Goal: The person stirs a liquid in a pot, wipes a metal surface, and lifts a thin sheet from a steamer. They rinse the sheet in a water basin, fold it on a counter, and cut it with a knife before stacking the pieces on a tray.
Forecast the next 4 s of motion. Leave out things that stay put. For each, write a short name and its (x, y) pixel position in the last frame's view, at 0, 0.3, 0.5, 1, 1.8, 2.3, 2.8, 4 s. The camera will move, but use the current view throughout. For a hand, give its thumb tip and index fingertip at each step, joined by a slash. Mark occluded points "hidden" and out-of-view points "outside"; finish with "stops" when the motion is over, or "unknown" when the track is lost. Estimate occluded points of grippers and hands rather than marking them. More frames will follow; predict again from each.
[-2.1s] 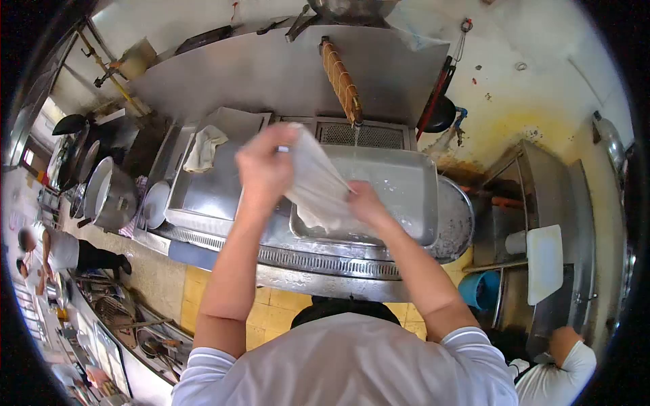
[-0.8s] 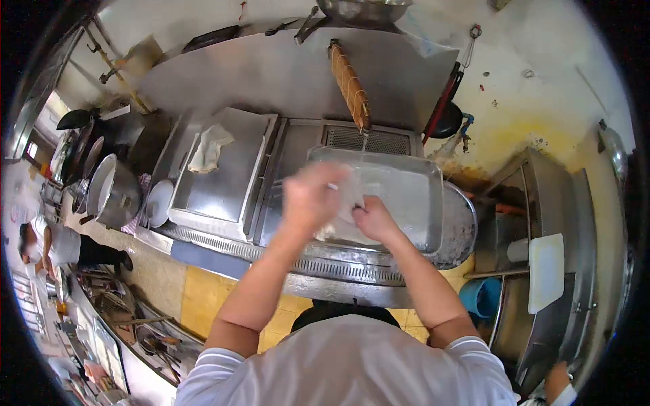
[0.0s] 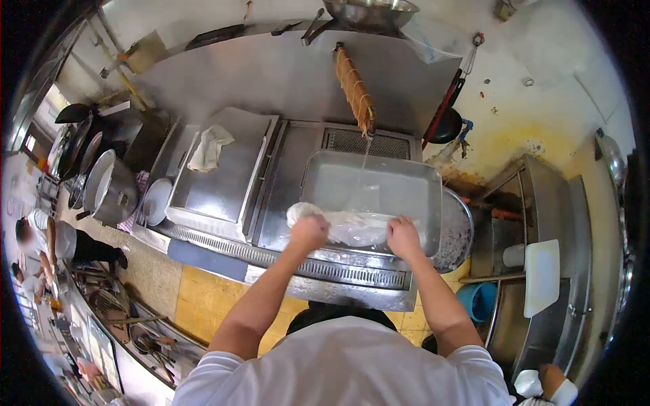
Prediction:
thin white steaming cloth: (347, 227) (362, 234) (353, 207) (356, 227) (348, 219) (367, 229) (360, 219) (359, 227)
left hand: (328, 226)/(324, 225) (369, 203)/(367, 200) (338, 165)/(342, 155) (339, 203)/(327, 190) (316, 189)/(317, 184) (367, 208)/(364, 206) (327, 185)/(331, 175) (339, 224)/(337, 220)
right hand: (393, 231)/(392, 227) (374, 204)/(370, 199) (379, 215)/(375, 211) (408, 209)/(408, 210) (403, 222)/(399, 219) (383, 208)/(379, 208) (403, 203)/(398, 193) (385, 227)/(383, 227)

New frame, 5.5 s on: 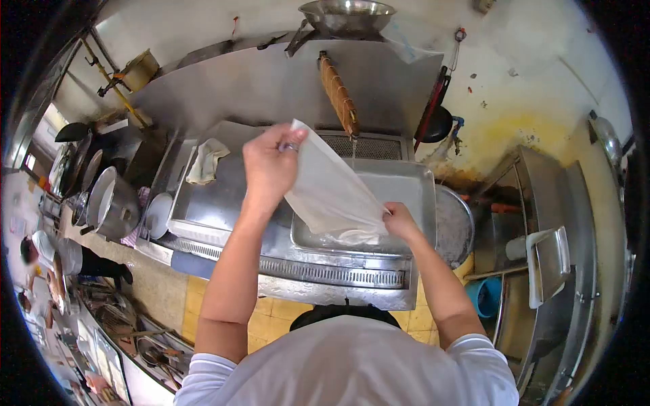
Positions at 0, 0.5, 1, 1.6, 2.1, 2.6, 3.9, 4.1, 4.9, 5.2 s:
thin white steaming cloth: (330, 197) (336, 209) (357, 226) (351, 214) (349, 211) (358, 207) (365, 199) (359, 193) (361, 198) (363, 201)
left hand: (300, 134)/(300, 129) (284, 167)/(284, 168) (348, 197)/(345, 197) (335, 166)/(343, 157) (338, 161)/(345, 153) (365, 157)/(363, 159) (301, 156)/(302, 162) (331, 153)/(323, 133) (326, 212)/(318, 211) (337, 173)/(336, 166)
right hand: (383, 212)/(378, 210) (391, 220)/(389, 216) (375, 199)/(370, 195) (354, 172)/(347, 167) (341, 174)/(336, 170) (365, 163)/(364, 165) (455, 165)/(449, 163) (422, 168)/(424, 154) (408, 241)/(412, 237) (402, 199)/(405, 187)

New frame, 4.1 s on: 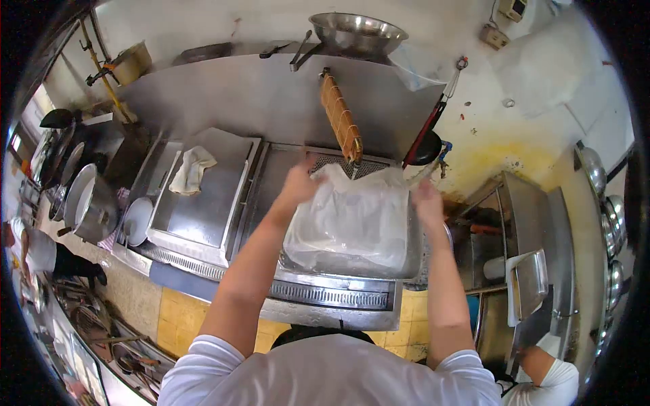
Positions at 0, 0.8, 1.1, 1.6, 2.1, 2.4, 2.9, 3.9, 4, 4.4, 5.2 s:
thin white steaming cloth: (351, 218) (351, 222) (353, 225) (344, 227) (330, 225) (330, 225) (330, 225) (330, 225) (330, 225) hidden hidden
left hand: (326, 176)/(319, 154) (317, 236)/(309, 233) (329, 195)/(327, 188) (333, 182)/(326, 167) (366, 186)/(364, 188) (333, 222)/(330, 223) (267, 322)/(260, 319) outside outside outside outside
right hand: (414, 196)/(417, 182) (396, 266)/(399, 262) (393, 226)/(396, 214) (362, 194)/(369, 178) (347, 231)/(347, 226) (339, 188)/(338, 184) (342, 204)/(341, 203) outside outside outside outside

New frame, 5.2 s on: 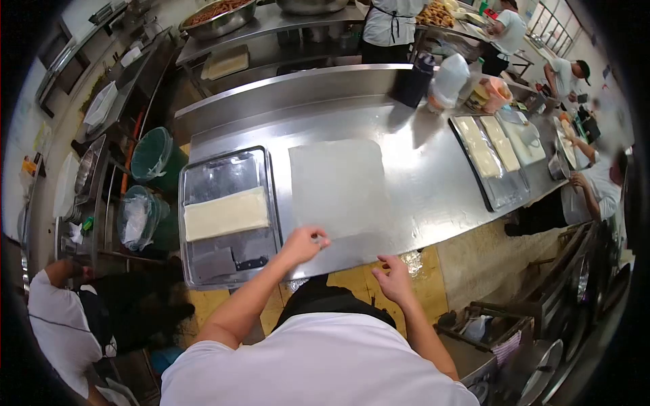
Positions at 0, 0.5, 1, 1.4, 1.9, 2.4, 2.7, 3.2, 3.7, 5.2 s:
translucent rice noodle sheet: (339, 189) (339, 189) (338, 188) (338, 187) (336, 185) (338, 187) (339, 186) (341, 198) (340, 203) (338, 198)
left hand: (328, 242)/(322, 236) (293, 145)/(288, 145) (299, 149)/(294, 147) (303, 144)/(299, 146) (301, 143)/(296, 145) (301, 145)/(296, 146) (300, 147)/(295, 148) (292, 191)/(295, 188) (291, 192)/(291, 187) (304, 177)/(302, 176)
right hand: (374, 270)/(379, 258) (356, 204)/(360, 196) (365, 178)/(368, 173) (359, 147)/(361, 144) (319, 144)/(317, 146) (366, 141)/(366, 141) (371, 136)/(370, 138) (386, 179)/(385, 179) (371, 179)/(383, 163) (324, 174)/(320, 176)

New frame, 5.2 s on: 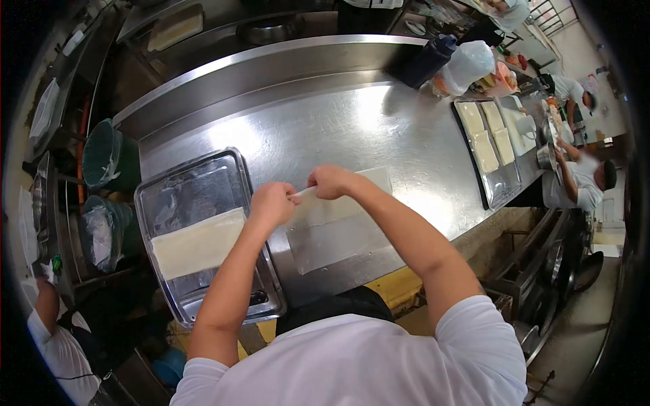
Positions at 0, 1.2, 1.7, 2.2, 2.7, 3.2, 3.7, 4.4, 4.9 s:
translucent rice noodle sheet: (338, 217) (349, 224) (355, 255) (354, 259) (357, 259) (365, 258) (473, 289) (324, 288) (203, 266)
left hand: (298, 200)/(293, 197) (299, 229)/(291, 222) (312, 297)/(311, 289) (293, 269)/(288, 261) (315, 268)/(304, 264) (317, 261)/(310, 265) (488, 272)/(474, 274) (248, 281)/(241, 280) (154, 264)/(157, 263)
right hand: (321, 191)/(314, 190) (410, 198)/(408, 197) (413, 258)/(408, 253) (312, 256)/(309, 246) (317, 261)/(315, 252) (414, 276)/(414, 265) (428, 266)/(426, 258) (385, 279)/(375, 269) (246, 258)/(242, 247)

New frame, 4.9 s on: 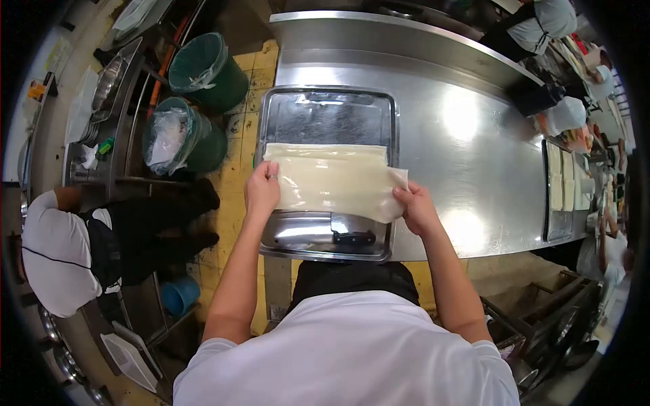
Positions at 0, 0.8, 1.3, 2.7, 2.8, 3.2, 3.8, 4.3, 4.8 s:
translucent rice noodle sheet: (335, 186) (324, 167) stops
black-handled cleaver: (319, 231) (319, 231) (319, 231) (330, 175) (330, 173) (325, 174) stops
left hand: (275, 165)/(273, 167) (264, 148)/(264, 149) (269, 163)/(264, 150) (237, 163)/(235, 152) (233, 160)/(231, 150) (234, 155)/(233, 146) (246, 142)/(245, 132) (289, 104)/(287, 97) (330, 145)/(331, 138)
right hand: (394, 189)/(388, 180) (378, 164)/(372, 158) (389, 165)/(390, 150) (333, 203)/(326, 218) (332, 199)/(324, 215) (327, 198)/(319, 214) stops

